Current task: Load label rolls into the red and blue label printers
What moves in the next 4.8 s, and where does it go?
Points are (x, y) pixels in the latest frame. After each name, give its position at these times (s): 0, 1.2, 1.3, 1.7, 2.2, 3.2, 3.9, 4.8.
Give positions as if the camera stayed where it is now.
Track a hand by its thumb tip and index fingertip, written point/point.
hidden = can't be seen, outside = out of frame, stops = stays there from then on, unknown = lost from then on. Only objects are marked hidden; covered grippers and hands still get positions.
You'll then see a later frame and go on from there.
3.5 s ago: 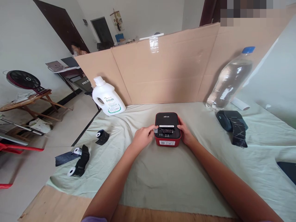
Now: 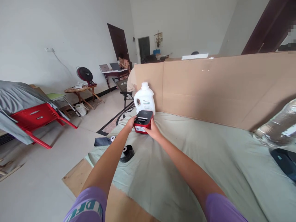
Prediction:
dark blue label printer: (284, 162) (211, 142) (196, 141) (194, 143) (194, 144) (193, 145) (193, 141) (193, 144)
black label roll with white core: hidden (230, 170) (211, 168) (201, 169) (202, 160) (202, 160) (202, 160) (179, 133)
left hand: (136, 116)/(137, 115) (195, 182)/(199, 170) (194, 182)/(198, 170) (190, 178)/(196, 177) (188, 140)/(189, 140) (192, 142)/(192, 135) (195, 134)/(191, 134) (178, 132)/(175, 133)

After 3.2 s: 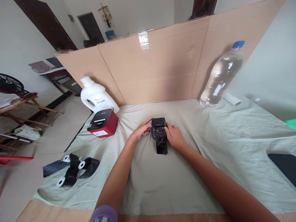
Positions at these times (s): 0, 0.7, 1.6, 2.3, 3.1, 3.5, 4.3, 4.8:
black label roll with white core: (88, 166) (88, 166) (88, 166) (88, 166) (88, 166) (87, 165) (158, 120) (158, 128)
black label roll with white core: (160, 141) (160, 141) (130, 126) (108, 158) (103, 165) stops
left hand: (153, 126)/(154, 119) (154, 117)/(153, 118) (129, 124)/(130, 125) (105, 160)/(108, 160) (106, 171)/(100, 165) (86, 163)/(81, 163) (156, 130)/(151, 123) (159, 136)/(152, 129)
right hand: (166, 127)/(164, 124) (165, 127)/(165, 124) (166, 126)/(165, 124) (166, 127)/(165, 124) (166, 127)/(165, 124) (166, 127)/(165, 123) (159, 119)/(157, 119) (160, 120)/(158, 117)

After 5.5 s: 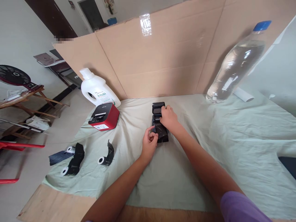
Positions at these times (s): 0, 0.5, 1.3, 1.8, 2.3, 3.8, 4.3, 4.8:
red and black label printer: (105, 117) (105, 117) (105, 117) (105, 117) (105, 117) (132, 115) (162, 126) (162, 126)
dark blue label printer: (159, 120) (160, 123) (160, 123) (192, 113) (236, 113) (233, 115) stops
black label roll with white core: (160, 128) (160, 133) (161, 131) (197, 126) (247, 126) (247, 123) stops
left hand: (159, 133)/(155, 128) (158, 139)/(158, 137) (154, 124)/(153, 121) (197, 117)/(186, 107) (250, 120)/(225, 107) (123, 123)/(124, 115) (154, 136)/(150, 124) (154, 137)/(150, 125)
right hand: (162, 116)/(161, 111) (162, 121)/(160, 118) (159, 120)/(162, 115) (199, 109)/(201, 104) (252, 104)/(244, 101) (133, 128)/(144, 103) (161, 141)/(173, 116) (161, 141)/(175, 117)

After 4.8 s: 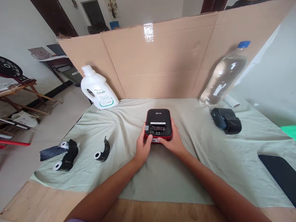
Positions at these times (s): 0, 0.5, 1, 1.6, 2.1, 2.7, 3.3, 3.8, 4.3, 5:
red and black label printer: (159, 125) (159, 125) (159, 125) (159, 125) (158, 124) (157, 125) (156, 126) (154, 126) (155, 119) (154, 123)
thin black label roll: hidden hidden hidden hidden (156, 115) (153, 115) (158, 119) (158, 119) (88, 138) (92, 139)
left hand: (151, 134)/(147, 123) (150, 135)/(149, 129) (143, 131)/(149, 129) (145, 131)/(149, 130) (145, 132)/(148, 129) (145, 132)/(149, 129) (145, 132)/(148, 129) (145, 132)/(148, 128) (149, 129)/(151, 127) (144, 130)/(149, 127)
right hand: (158, 138)/(171, 117) (159, 138)/(169, 120) (159, 139)/(167, 122) (159, 139)/(170, 118) (165, 135)/(169, 118) (156, 115)/(161, 125) (161, 119)/(158, 122) (157, 118)/(157, 117) (85, 134)/(89, 132) (98, 159)/(100, 158)

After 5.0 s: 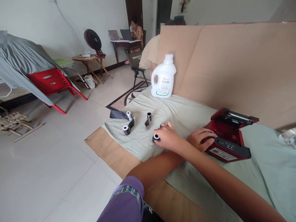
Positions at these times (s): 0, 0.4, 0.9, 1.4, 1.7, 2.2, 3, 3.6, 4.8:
red and black label printer: (229, 137) (235, 134) (229, 140) (231, 140) (231, 139) (222, 140) (221, 140) (221, 140) (162, 101)
black label roll with white core: (157, 138) (198, 132) (220, 135) (227, 139) (240, 146) (237, 150) (237, 150) (229, 151) (159, 102)
thin black label roll: (148, 119) (148, 119) (148, 119) (148, 119) (148, 119) (148, 119) (146, 123) (144, 125) (144, 125)
left hand: (215, 139)/(219, 137) (226, 140)/(225, 134) (221, 149)/(229, 148) (227, 151)/(232, 150) (231, 155)/(238, 155) (223, 149)/(224, 144) (153, 118)/(147, 111) (217, 133)/(212, 124) (157, 100)/(158, 94)
right hand: (156, 140)/(157, 140) (205, 134)/(202, 129) (231, 135)/(225, 129) (230, 136)/(224, 134) (266, 119)/(255, 121) (243, 142)/(245, 130) (243, 142)/(243, 130) (242, 142)/(241, 131) (159, 108)/(170, 97)

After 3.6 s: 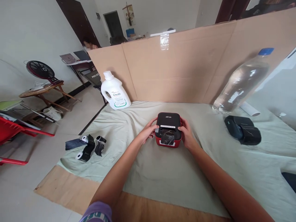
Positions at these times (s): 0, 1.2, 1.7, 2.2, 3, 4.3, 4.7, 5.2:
red and black label printer: (168, 129) (118, 112) stops
dark blue label printer: (238, 127) (238, 127) (238, 127) (239, 128) (167, 123) (167, 129) (167, 132) (167, 133)
black label roll with white core: (250, 135) (250, 135) (250, 135) hidden hidden (166, 134) (166, 138) (164, 139)
black label roll with white core: (167, 138) (114, 115) stops
left hand: (158, 127)/(158, 119) (109, 114)/(112, 107) (145, 133)/(150, 127) (171, 155)/(175, 143) (170, 163)/(177, 153) (162, 127)/(165, 125) (160, 131)/(163, 127) (158, 133)/(162, 127)
right hand: (177, 126)/(177, 117) (115, 120)/(124, 106) (190, 135)/(191, 131) (233, 121)/(256, 118) (160, 124)/(169, 117) (173, 132)/(170, 128) (173, 136)/(172, 128) (169, 143)/(174, 129)

